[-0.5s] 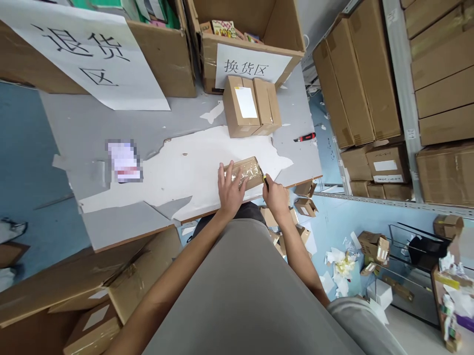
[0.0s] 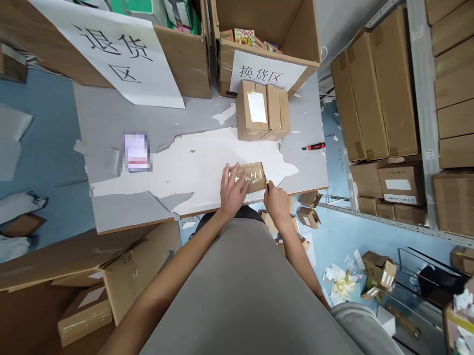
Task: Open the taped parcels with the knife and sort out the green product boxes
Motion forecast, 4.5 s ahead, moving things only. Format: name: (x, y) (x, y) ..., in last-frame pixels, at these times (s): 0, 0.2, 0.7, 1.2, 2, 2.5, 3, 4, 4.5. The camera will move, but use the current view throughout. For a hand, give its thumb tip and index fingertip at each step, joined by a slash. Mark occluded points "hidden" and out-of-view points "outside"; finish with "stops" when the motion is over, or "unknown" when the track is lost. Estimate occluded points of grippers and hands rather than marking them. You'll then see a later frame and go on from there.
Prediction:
small taped cardboard parcel: (249, 178) (249, 179) (249, 178) (248, 179) (217, 184) (237, 178) stops
yellow and black utility knife: (267, 187) (268, 188) (267, 189) (270, 192) (248, 180) (271, 173) (236, 181) (239, 177) (277, 169)
left hand: (249, 182)/(248, 172) (249, 182)/(248, 172) (249, 182)/(246, 172) (248, 182)/(246, 173) (188, 197)/(184, 186) (212, 181)/(211, 172) (220, 186)/(217, 173) (219, 185)/(216, 172) (218, 183)/(214, 172)
right hand: (269, 191)/(269, 184) (270, 191)/(270, 186) (271, 194)/(268, 191) (269, 189)/(264, 188) (245, 174)/(242, 178) (267, 174)/(265, 173) (233, 184)/(227, 179) (233, 179)/(227, 178) (272, 171)/(265, 171)

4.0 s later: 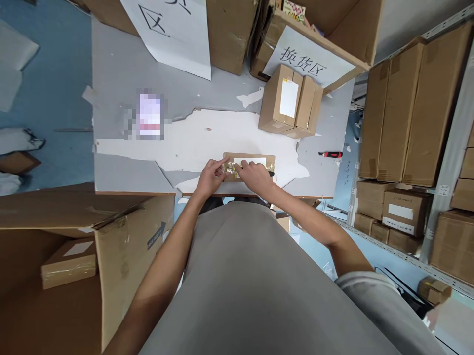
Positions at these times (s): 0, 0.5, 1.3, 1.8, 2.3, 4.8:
small taped cardboard parcel: (249, 166) (248, 166) (237, 166) (259, 166) (263, 165) (263, 168)
yellow and black utility knife: (253, 170) (293, 170) (277, 175) (291, 167) (290, 167) (251, 182)
left hand: (230, 172)/(229, 157) (230, 170)/(227, 157) (217, 169)/(211, 156) (238, 171)/(235, 158) (253, 155)/(249, 151) (247, 159)/(246, 156)
right hand: (247, 170)/(240, 167) (287, 171)/(279, 169) (270, 164)/(270, 171) (280, 163)/(280, 172) (285, 165)/(286, 165) (258, 188)/(251, 185)

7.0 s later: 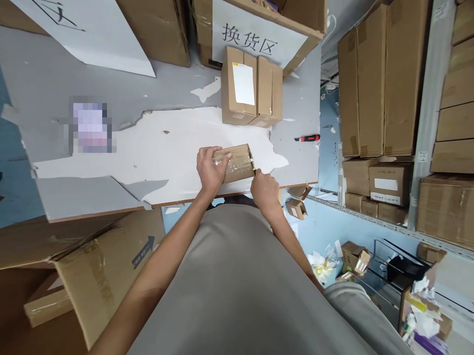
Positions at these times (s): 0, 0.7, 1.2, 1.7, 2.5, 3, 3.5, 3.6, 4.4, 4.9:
small taped cardboard parcel: (234, 164) (226, 168) (211, 173) (216, 168) (225, 162) stops
yellow and black utility knife: (256, 173) (277, 166) (272, 169) stops
left hand: (227, 155)/(221, 149) (220, 161)/(210, 151) (195, 168)/(183, 158) (181, 159)/(183, 166) (205, 178)/(197, 172) (202, 179)/(205, 181) (214, 177)/(216, 165) (215, 175)/(220, 155) (193, 171)/(204, 159) (207, 175)/(207, 155)
right hand: (259, 177)/(256, 174) (275, 168)/(279, 161) (247, 157)/(242, 158) (244, 164)/(240, 157) (251, 141)/(248, 145) (245, 136)/(243, 143) (247, 138)/(247, 139) (247, 140)/(245, 142) (260, 174)/(252, 163) (254, 165)/(248, 156)

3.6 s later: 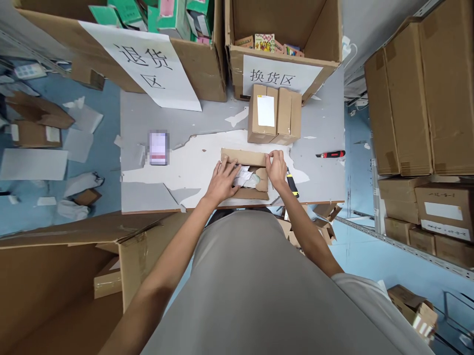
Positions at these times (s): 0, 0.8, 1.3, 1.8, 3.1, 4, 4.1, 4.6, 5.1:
crumpled white packing paper: (242, 176) (242, 176) (242, 176) (235, 172) (205, 170) (207, 174) stops
crumpled white packing paper: hidden hidden hidden hidden (243, 176) (254, 175) (255, 175) (212, 170) (213, 166)
left hand: (237, 186)/(242, 169) (220, 181)/(229, 172) (230, 186)/(231, 169) (242, 183)/(240, 168) (206, 175)/(203, 166) (248, 181)/(254, 174) (249, 180)/(253, 174) (201, 174)/(203, 171) (198, 180)/(200, 173)
right hand: (266, 156)/(265, 157) (277, 188)/(271, 177) (272, 178)/(267, 170) (256, 179)/(251, 172) (210, 180)/(202, 173) (264, 180)/(259, 177) (265, 179)/(260, 176) (236, 178)/(231, 172) (231, 178)/(227, 174)

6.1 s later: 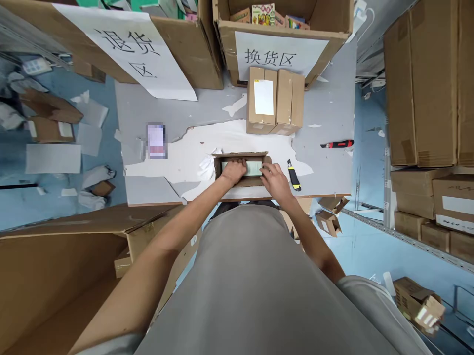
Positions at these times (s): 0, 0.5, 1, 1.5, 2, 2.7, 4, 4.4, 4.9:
green and pink product box: (246, 169) (246, 167) (242, 156) (229, 163) (229, 166) (211, 147) (217, 147) (231, 146) (246, 146)
left hand: (241, 173)/(245, 163) (236, 177)/(241, 164) (228, 169)/(218, 129) (211, 136)/(213, 127) (214, 135)/(223, 131) (194, 177)/(212, 160) (211, 184)/(213, 165) (236, 185)/(218, 163) (238, 184)/(234, 169)
right hand: (263, 176)/(255, 172) (262, 174)/(257, 164) (258, 175)/(260, 149) (229, 194)/(241, 176) (222, 193)/(245, 173) (215, 176)/(218, 174) (210, 162)/(228, 135) (218, 159)/(246, 125) (245, 160)/(256, 128)

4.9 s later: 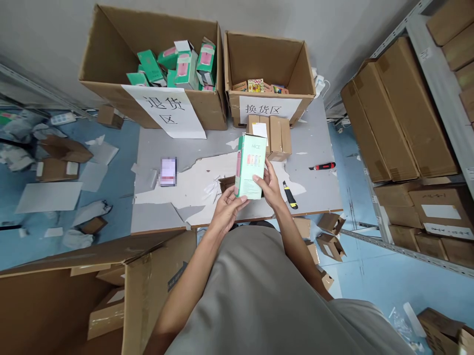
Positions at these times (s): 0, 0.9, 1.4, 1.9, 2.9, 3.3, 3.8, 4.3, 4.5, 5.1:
green and pink product box: (251, 167) (249, 166) (247, 169) (236, 186) (246, 162) (248, 171) (187, 108) (130, 47) stops
left hand: (246, 195)/(241, 186) (241, 192)/(234, 183) (230, 190)/(231, 180) (223, 169)/(226, 174) (234, 149)/(225, 146) (219, 179)/(218, 182) (155, 110)/(156, 119) (170, 130)/(167, 140) (209, 176)/(204, 180) (225, 186)/(225, 178)
right hand: (253, 174)/(258, 153) (250, 166)/(256, 146) (254, 159)/(253, 145) (234, 202)/(228, 193) (257, 157)/(248, 168) (251, 155)/(253, 147) (170, 109)/(179, 101) (192, 131)/(199, 134) (229, 158)/(231, 160) (271, 178)/(270, 179)

